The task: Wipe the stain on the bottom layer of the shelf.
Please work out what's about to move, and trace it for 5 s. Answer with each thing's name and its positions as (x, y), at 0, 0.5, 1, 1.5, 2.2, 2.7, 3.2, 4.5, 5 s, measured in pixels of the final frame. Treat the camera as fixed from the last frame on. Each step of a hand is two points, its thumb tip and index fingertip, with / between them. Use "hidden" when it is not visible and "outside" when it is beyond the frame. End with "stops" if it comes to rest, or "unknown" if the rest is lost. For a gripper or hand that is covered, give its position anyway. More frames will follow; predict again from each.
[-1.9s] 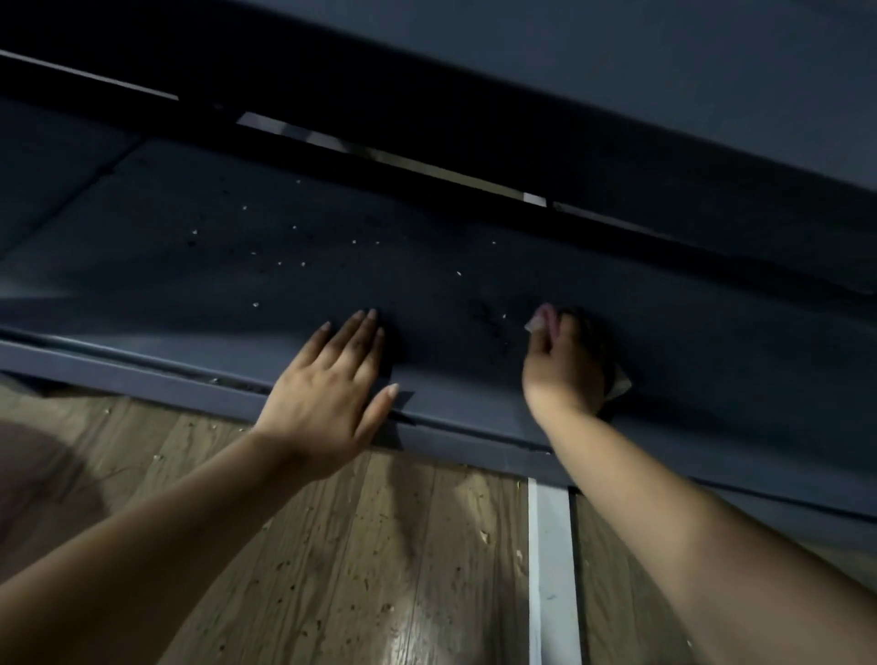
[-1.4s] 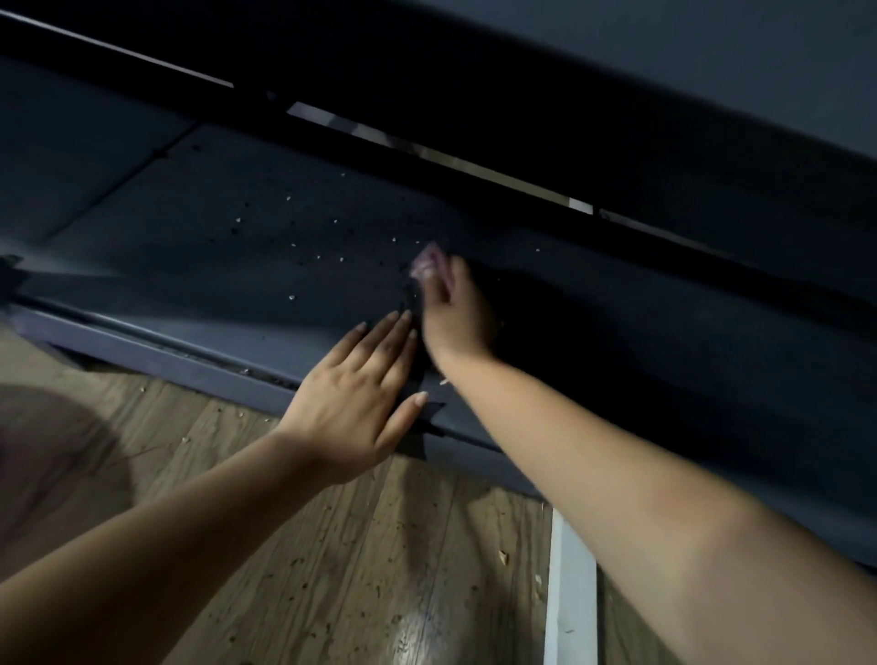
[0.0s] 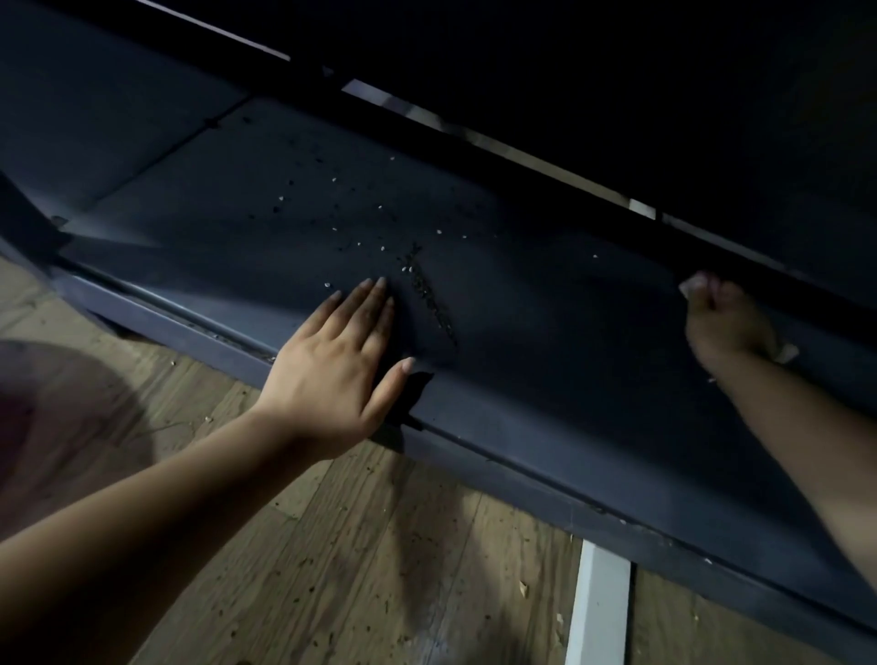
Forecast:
pink cleaning cloth: (702, 288) (419, 236) (638, 239) (517, 184) (444, 226) (383, 245) (531, 304) (373, 179) (438, 169)
right hand: (700, 276)/(701, 292) (410, 243)/(417, 213) (626, 229)/(648, 234) (529, 176)/(543, 166) (453, 228)/(431, 238) (367, 235)/(380, 241) (521, 287)/(524, 306) (362, 181)/(362, 184) (435, 167)/(436, 162)

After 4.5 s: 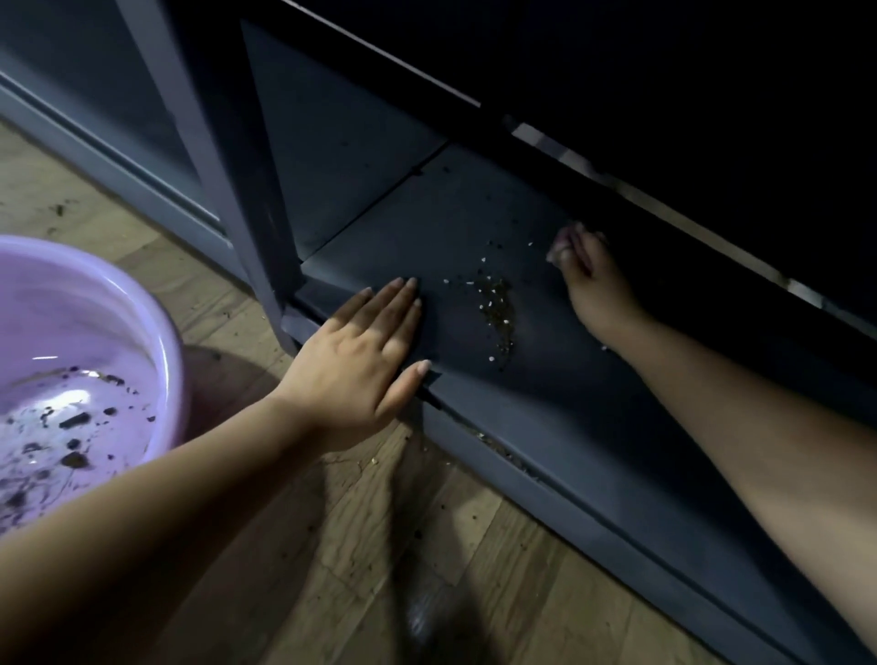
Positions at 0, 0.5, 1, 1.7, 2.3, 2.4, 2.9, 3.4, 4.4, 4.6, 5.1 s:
pink cleaning cloth: (567, 247) (635, 246) (493, 224) (585, 188) (445, 156) (431, 159) (438, 270) (569, 276) (735, 369) (580, 311) (633, 277)
left hand: (430, 345)/(402, 296) (429, 341)/(399, 294) (429, 340)/(398, 290) (377, 315)/(346, 272) (378, 319)/(350, 274) (380, 317)/(349, 275) (381, 318)/(346, 280) (394, 326)/(364, 282) (393, 337)/(363, 291) (398, 336)/(361, 291) (394, 346)/(361, 298)
right hand: (559, 249)/(550, 248) (638, 246)/(629, 236) (491, 225)/(481, 225) (585, 177)/(581, 180) (440, 144)/(432, 137) (428, 148)/(416, 146) (439, 260)/(425, 281) (556, 235)/(546, 272) (737, 344)/(707, 364) (571, 312)/(560, 318) (633, 283)/(618, 276)

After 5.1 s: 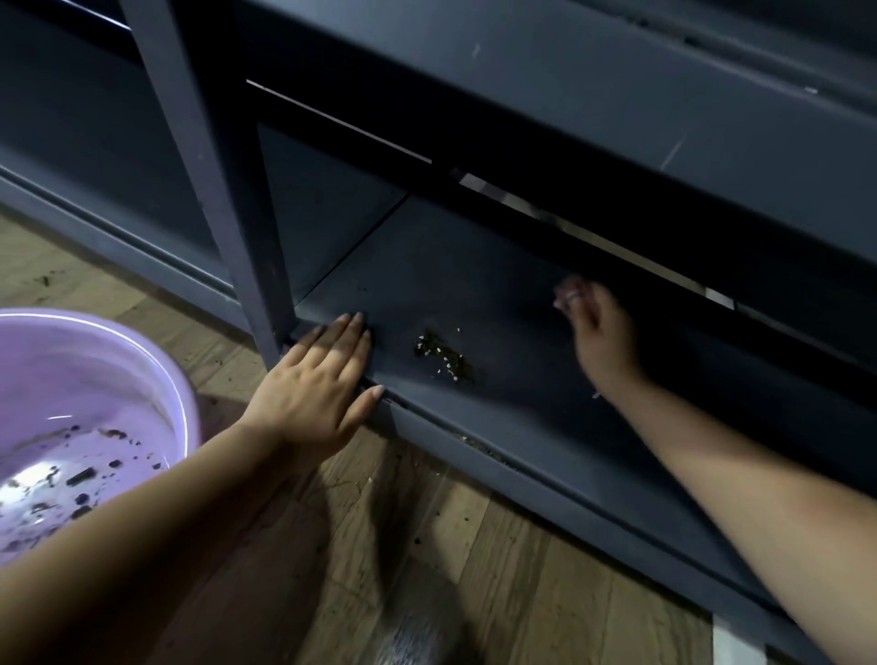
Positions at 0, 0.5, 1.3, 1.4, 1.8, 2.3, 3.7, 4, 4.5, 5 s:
pink cleaning cloth: (571, 295) (457, 303) (354, 277) (362, 306) (345, 294) (383, 351) (487, 343) (508, 341) (454, 353) (444, 331)
left hand: (382, 372)/(347, 335) (375, 375)/(348, 337) (347, 377)/(322, 341) (347, 377)/(322, 342) (342, 376)/(311, 347) (335, 379)/(302, 356) (393, 402)/(371, 345) (393, 412)/(372, 338) (409, 425)/(394, 353) (432, 414)/(390, 356)
right hand: (572, 299)/(561, 295) (453, 308)/(458, 292) (352, 283)/(341, 266) (364, 317)/(344, 289) (354, 299)/(333, 280) (387, 363)/(363, 341) (480, 344)/(475, 344) (506, 346)/(503, 332) (454, 352)/(461, 335) (453, 338)/(461, 301)

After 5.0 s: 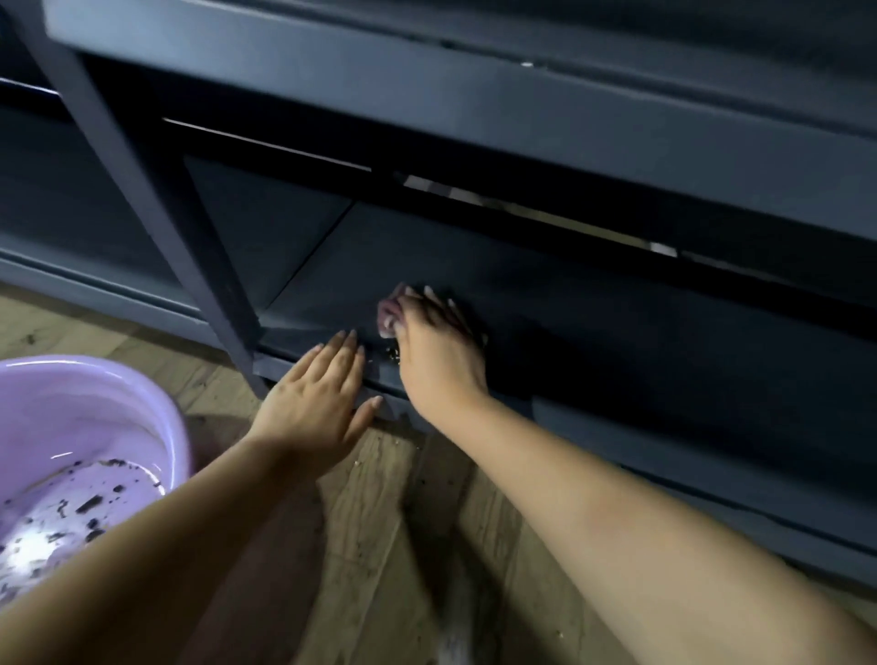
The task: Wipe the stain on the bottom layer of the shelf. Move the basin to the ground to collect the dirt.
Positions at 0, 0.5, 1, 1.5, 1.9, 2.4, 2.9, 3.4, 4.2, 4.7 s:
pink cleaning cloth: (392, 313) (316, 319) (202, 395) outside (36, 584) (159, 486) (373, 365) (339, 385) (401, 322) (448, 314)
purple plastic basin: (71, 459) (71, 459) (71, 459) (71, 459) (41, 516) (121, 532) (251, 560) (233, 567) (303, 584) (313, 614)
left hand: (389, 383)/(352, 345) (368, 448)/(308, 418) (45, 618)/(12, 556) outside outside outside outside outside outside outside
right hand: (400, 317)/(404, 285) (337, 327)/(323, 287) (210, 403)/(210, 351) outside (31, 598)/(11, 544) (168, 502)/(153, 465) (382, 372)/(370, 349) (351, 391)/(337, 372) (410, 328)/(397, 311) (449, 314)/(435, 314)

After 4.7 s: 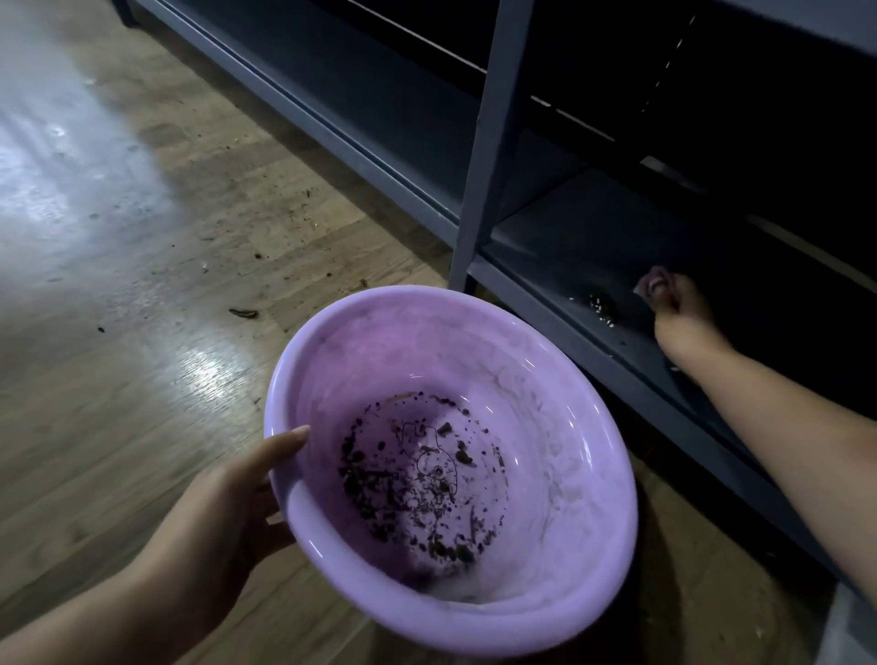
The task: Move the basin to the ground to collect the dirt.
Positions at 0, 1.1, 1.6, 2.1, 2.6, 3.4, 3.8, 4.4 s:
pink cleaning cloth: (656, 288) (535, 319) (564, 296) (500, 312) (539, 304) (650, 279) (598, 308) (506, 321)
purple plastic basin: (449, 469) (451, 468) (455, 474) (455, 473) (457, 473) (466, 479) stops
left hand: (320, 449)/(356, 463) (307, 427)/(334, 448) (311, 431)/(340, 449) (310, 428)/(339, 447) (306, 426)/(336, 451) (311, 428)/(339, 451) (312, 434)/(342, 459) (313, 435)/(342, 455)
right hand: (659, 287)/(641, 284) (544, 288)/(526, 293) (571, 294)/(561, 293) (507, 305)/(491, 311) (545, 313)/(541, 290) (659, 258)/(643, 251) (585, 320)/(588, 294) (507, 334)/(492, 320)

